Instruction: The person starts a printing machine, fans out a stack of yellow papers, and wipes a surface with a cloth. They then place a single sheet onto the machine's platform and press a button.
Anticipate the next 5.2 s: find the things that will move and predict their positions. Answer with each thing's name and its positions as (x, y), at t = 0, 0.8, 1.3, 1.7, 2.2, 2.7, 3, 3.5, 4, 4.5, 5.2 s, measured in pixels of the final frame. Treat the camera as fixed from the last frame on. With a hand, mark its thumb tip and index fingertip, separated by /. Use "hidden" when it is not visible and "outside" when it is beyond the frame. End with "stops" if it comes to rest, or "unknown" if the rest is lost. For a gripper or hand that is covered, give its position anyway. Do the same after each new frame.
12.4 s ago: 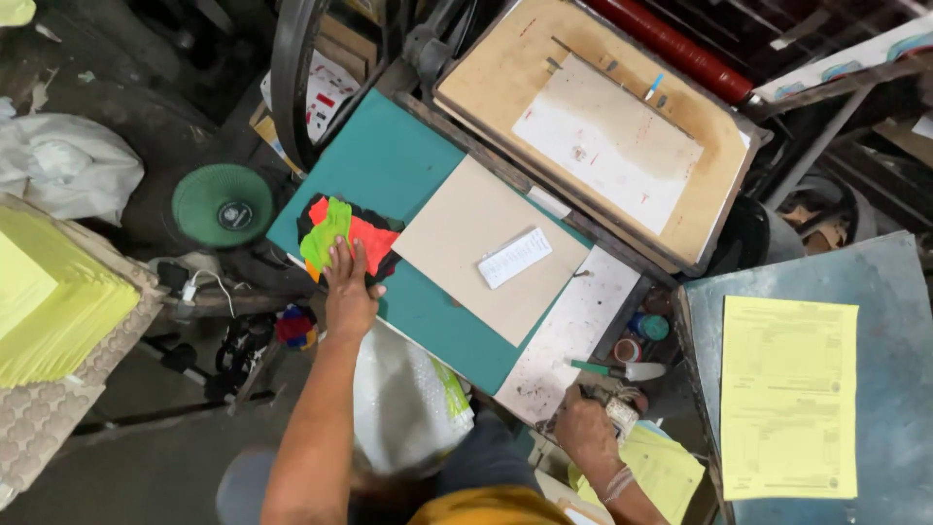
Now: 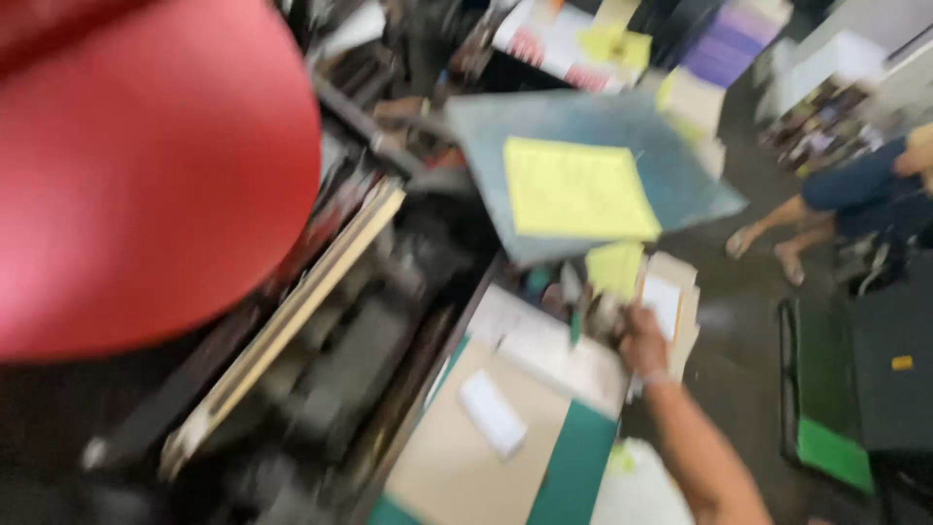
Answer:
right hand: (625, 332)/(622, 312) (604, 326)/(603, 314) (598, 322)/(599, 309) (594, 321)/(598, 304) (594, 322)/(599, 305) (602, 322)/(610, 301) (598, 326)/(606, 303) (601, 322)/(606, 301) (595, 332)/(598, 308) (602, 339)/(602, 323) (594, 312)/(594, 305)

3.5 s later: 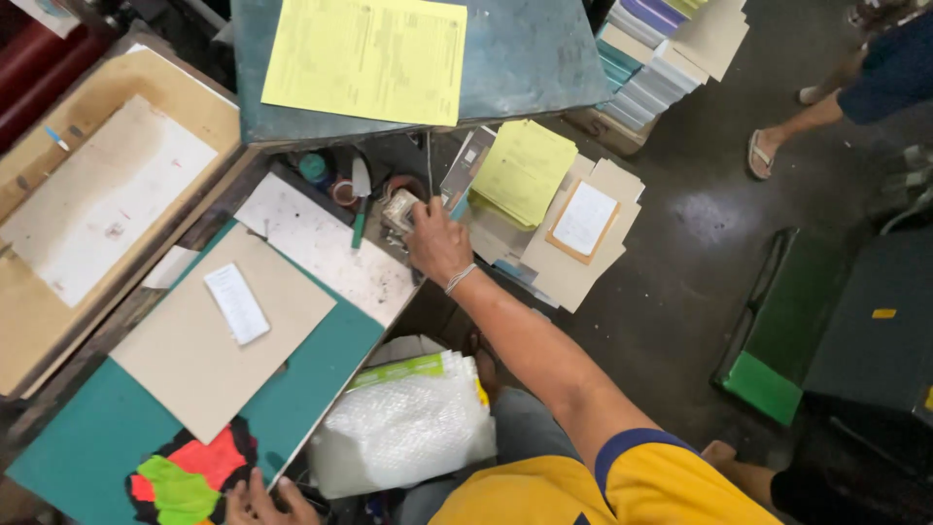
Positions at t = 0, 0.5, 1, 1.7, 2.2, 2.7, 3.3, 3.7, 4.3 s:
left hand: (288, 468)/(266, 464) (430, 440)/(389, 432) (442, 437)/(405, 436) (438, 433)/(402, 434) (438, 434)/(403, 436) (438, 436)/(401, 438) (437, 435)/(400, 439) (437, 436)/(401, 439) (422, 433)/(385, 434)
right hand: (408, 234)/(418, 210) (393, 243)/(404, 216) (406, 253)/(413, 235) (404, 220)/(406, 212) (409, 238)/(416, 213) (404, 245)/(403, 222) (404, 243)/(405, 223) (403, 243)/(403, 215) (449, 264)/(447, 230)

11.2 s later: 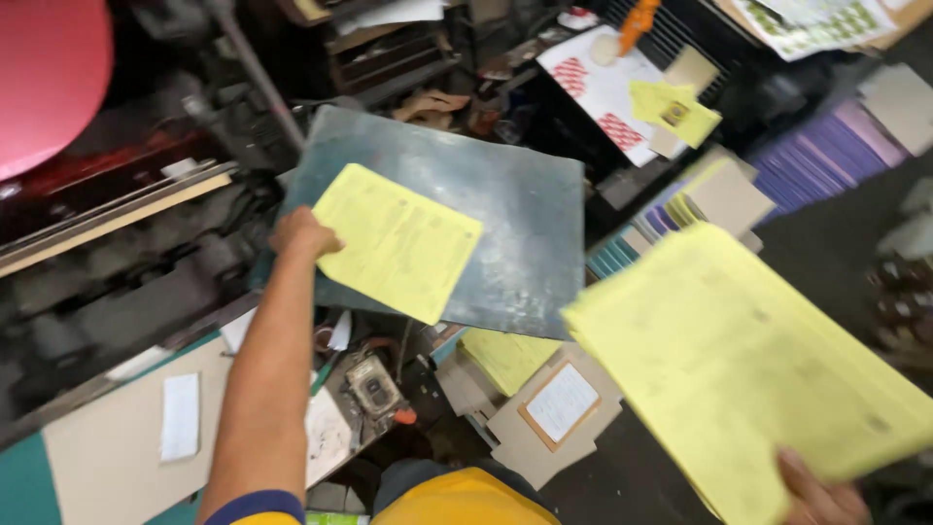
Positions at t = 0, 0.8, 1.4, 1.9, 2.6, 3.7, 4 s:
stack of yellow printed forms: (397, 241) (329, 214) (371, 183) (455, 272) (456, 263) (453, 264) (464, 249)
stack of yellow printed forms: (744, 376) (610, 313) (497, 282) (442, 264) (452, 262) (451, 267) (459, 251)
left hand: (342, 244)/(304, 215) (262, 255)/(253, 234) (294, 234)/(284, 206) (384, 286)/(367, 258) (359, 256)/(356, 249) (362, 282)/(353, 275) (372, 262)/(359, 241)
right hand: (752, 487)/(751, 466) (669, 362)/(666, 345) (535, 288)/(530, 275) (533, 253)/(502, 257) (517, 270)/(514, 270) (512, 270)/(517, 258) (529, 266)/(531, 248)

